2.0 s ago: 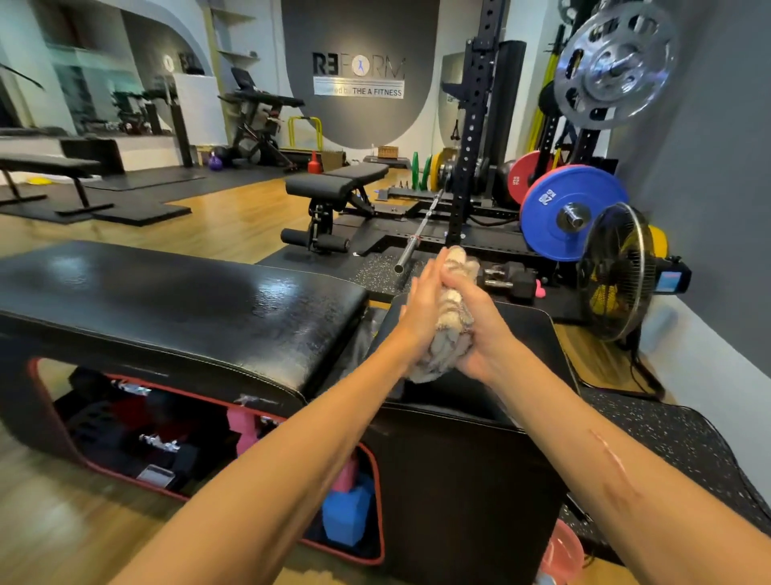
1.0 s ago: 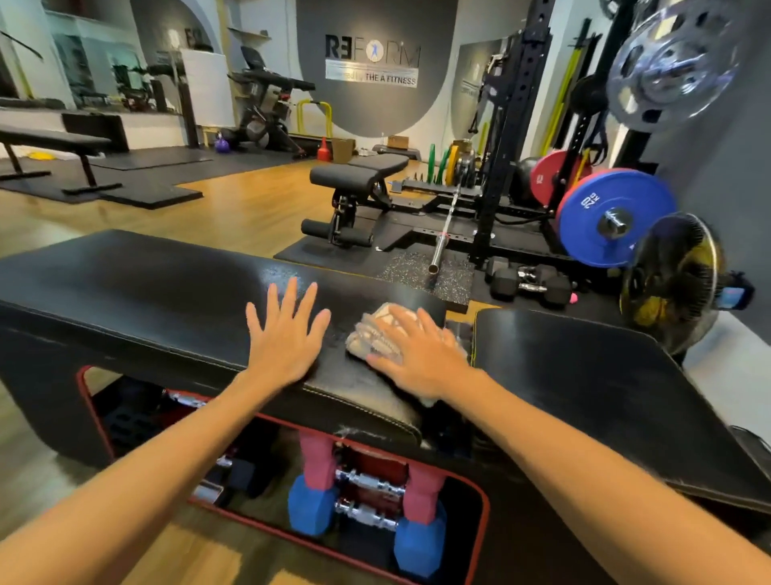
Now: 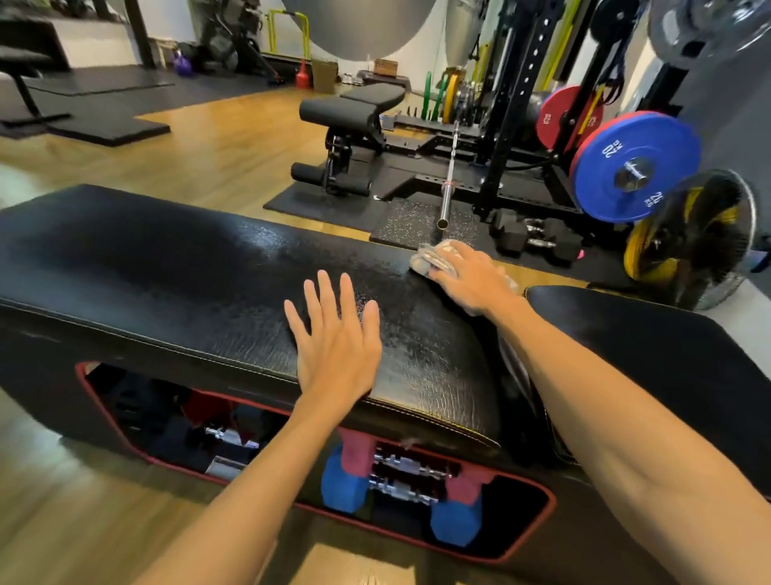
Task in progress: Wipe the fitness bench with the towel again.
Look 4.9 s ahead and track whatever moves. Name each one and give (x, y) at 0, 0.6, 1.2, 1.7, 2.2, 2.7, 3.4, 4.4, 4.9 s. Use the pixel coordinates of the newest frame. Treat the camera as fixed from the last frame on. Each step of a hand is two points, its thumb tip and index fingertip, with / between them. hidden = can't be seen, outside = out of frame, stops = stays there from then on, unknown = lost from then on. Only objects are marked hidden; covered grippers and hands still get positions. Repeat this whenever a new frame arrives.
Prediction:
white lattice-patterned towel: (452, 270) (446, 301) (436, 287) (443, 313) (359, 295) (419, 316) (443, 290) (431, 262) (393, 350)
left hand: (369, 305)/(339, 273) (365, 305)/(332, 275) (353, 312)/(337, 293) (253, 294)/(234, 275) (264, 290)/(239, 267) (265, 291)/(236, 270) (264, 290)/(239, 272) stops
right hand: (426, 264)/(431, 250) (419, 312)/(416, 286) (409, 285)/(407, 269) (422, 319)/(418, 289) (319, 304)/(316, 277) (391, 324)/(393, 289) (412, 299)/(415, 272) (400, 259)/(410, 246) (362, 385)/(348, 340)

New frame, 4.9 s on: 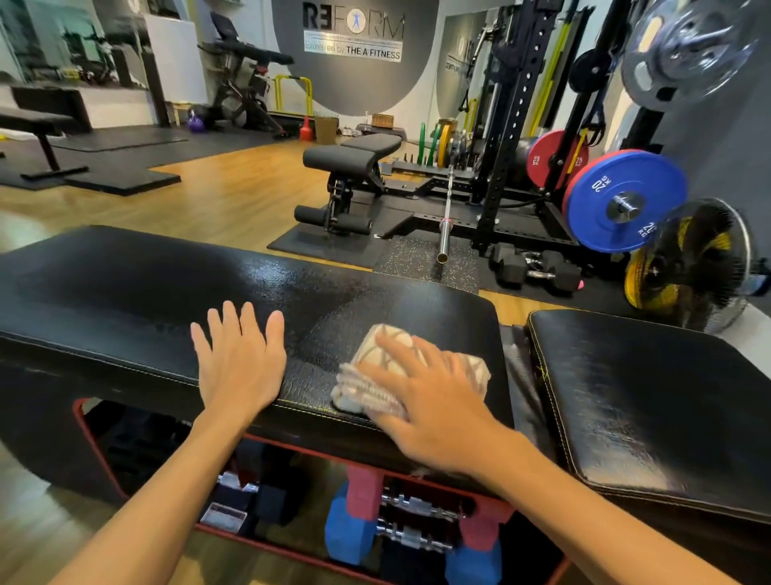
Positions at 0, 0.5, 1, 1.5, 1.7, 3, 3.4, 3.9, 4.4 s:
white lattice-patterned towel: (400, 374) (403, 298) (378, 313) (361, 327) (371, 283) (325, 284) (324, 272) (280, 344) (306, 319)
left hand: (273, 317)/(243, 306) (277, 316)/(242, 303) (273, 317)/(241, 305) (204, 305)/(207, 315) (199, 300)/(197, 311) (200, 303)/(211, 326) (188, 295)/(207, 323) (191, 303)/(213, 307) (171, 294)/(150, 283)
right hand: (369, 411)/(354, 365) (373, 302)/(377, 284) (340, 328)/(341, 305) (328, 347)/(323, 316) (340, 289)/(346, 272) (298, 294)/(301, 273) (293, 280)/(302, 264) (237, 376)/(227, 341) (268, 329)/(267, 295)

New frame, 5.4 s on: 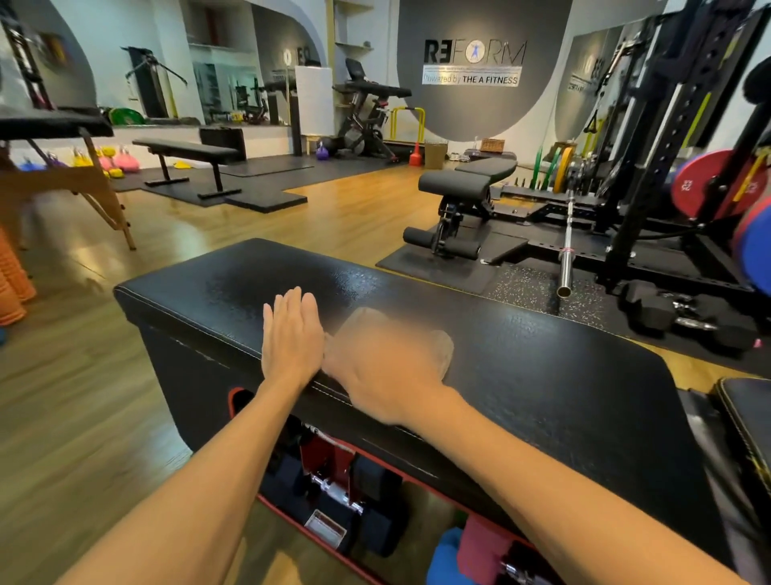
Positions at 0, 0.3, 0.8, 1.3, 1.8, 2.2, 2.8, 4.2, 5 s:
white lattice-patterned towel: (385, 350) (413, 354) (410, 286) (397, 279) (353, 294) (317, 332) (380, 288) (346, 267) (256, 310)
left hand: (299, 308)/(310, 308) (296, 316)/(312, 318) (262, 293)/(272, 286) unknown
right hand: (330, 359)/(341, 351) (378, 356)/(378, 337) (376, 276)/(390, 273) (363, 268)/(374, 265) (319, 289)/(335, 285) (276, 330)/(306, 320) (349, 277)/(365, 276) (314, 257)/(334, 259) (218, 304)/(241, 292)

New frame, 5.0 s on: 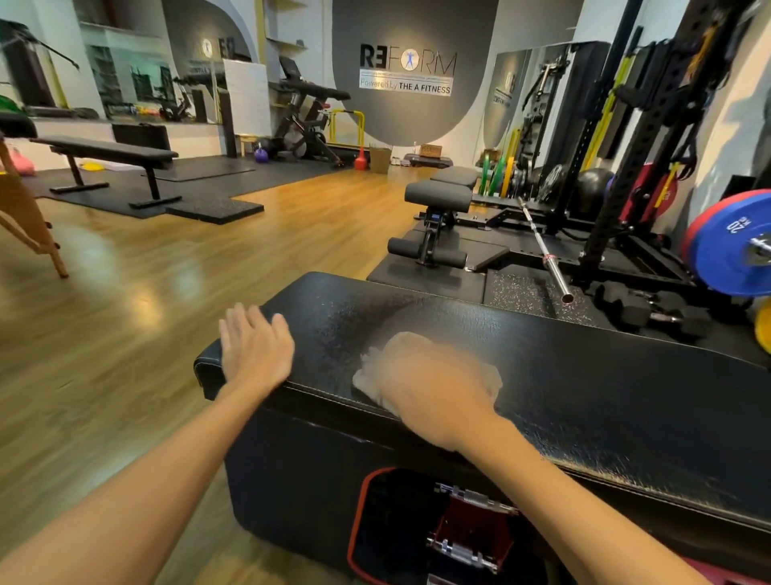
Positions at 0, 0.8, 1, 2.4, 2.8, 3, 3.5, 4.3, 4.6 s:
white lattice-patterned towel: (422, 378) (381, 313) (365, 345) (349, 367) (364, 300) (351, 280) (296, 301) (319, 346) (319, 313)
left hand: (270, 316)/(246, 312) (267, 316)/(264, 324) (264, 316)/(263, 329) (252, 315)/(259, 322) (247, 317)/(235, 299) (241, 322)/(235, 301) (246, 315)/(235, 299) (281, 321)/(296, 312) (284, 295)/(302, 296)
right hand: (381, 377)/(383, 353) (350, 311)/(352, 304) (329, 350)/(328, 335) (310, 379)/(312, 364) (328, 293)/(338, 288) (318, 271)/(328, 269) (251, 307)/(260, 296) (261, 373)/(278, 336) (272, 330)/(278, 301)

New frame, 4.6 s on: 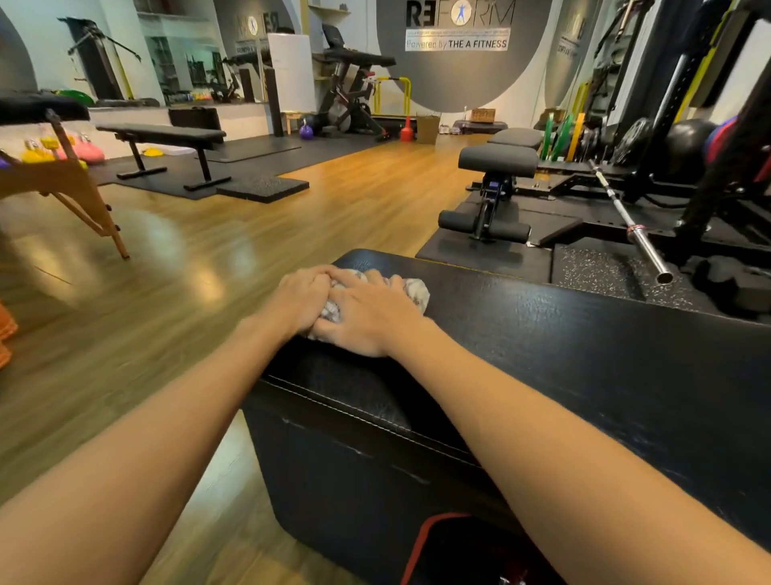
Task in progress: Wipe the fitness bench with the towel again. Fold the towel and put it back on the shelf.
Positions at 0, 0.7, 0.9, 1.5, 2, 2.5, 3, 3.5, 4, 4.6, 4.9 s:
white lattice-patterned towel: (365, 300) (370, 279) (378, 294) (421, 354) (421, 315) (404, 346) (292, 328) (412, 356) (449, 372) (454, 357) (519, 305)
left hand: (322, 278)/(344, 279) (326, 268)/(340, 273) (336, 281)/(345, 290) (364, 331)/(381, 327) (350, 287)/(336, 318) (239, 336)/(268, 339) (219, 336)/(243, 355) (196, 346)/(239, 325) (410, 378)/(406, 299) (455, 243)/(455, 250) (423, 235)/(430, 246)
right hand: (308, 323)/(315, 285) (331, 301)/(337, 280) (342, 321)/(349, 298) (368, 391)/(369, 343) (370, 334)/(369, 296) (350, 355)/(356, 331) (239, 320)/(241, 308) (378, 346)/(364, 338) (521, 378)/(482, 361) (506, 319)/(521, 306) (567, 195)/(578, 187)

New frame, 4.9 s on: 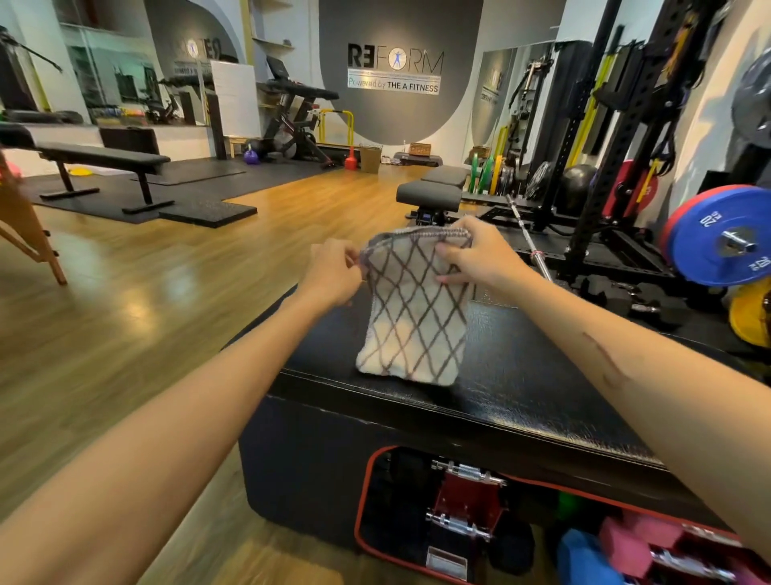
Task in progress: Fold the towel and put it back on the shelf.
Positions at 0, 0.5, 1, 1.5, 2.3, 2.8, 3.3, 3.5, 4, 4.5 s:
white lattice-patterned towel: (416, 308) (419, 295) (419, 285) (420, 292) (433, 304) (440, 181) (477, 298) (499, 354) (464, 359) (461, 358)
left hand: (361, 268)/(365, 275) (398, 222)/(399, 227) (381, 222)/(385, 225) (351, 216)/(354, 234) (347, 230)/(345, 248) (339, 70)/(361, 92) (470, 272)/(460, 276) (479, 275)/(471, 295) (412, 333)/(395, 355) (418, 295)/(393, 295)
right hand: (436, 248)/(441, 244) (437, 231)/(479, 192) (455, 261)/(454, 270) (510, 251)/(500, 241) (520, 212)/(492, 229) (553, 117)/(534, 115) (590, 247)/(553, 258) (612, 306)/(596, 304) (593, 332)/(586, 313) (496, 373)/(533, 340)

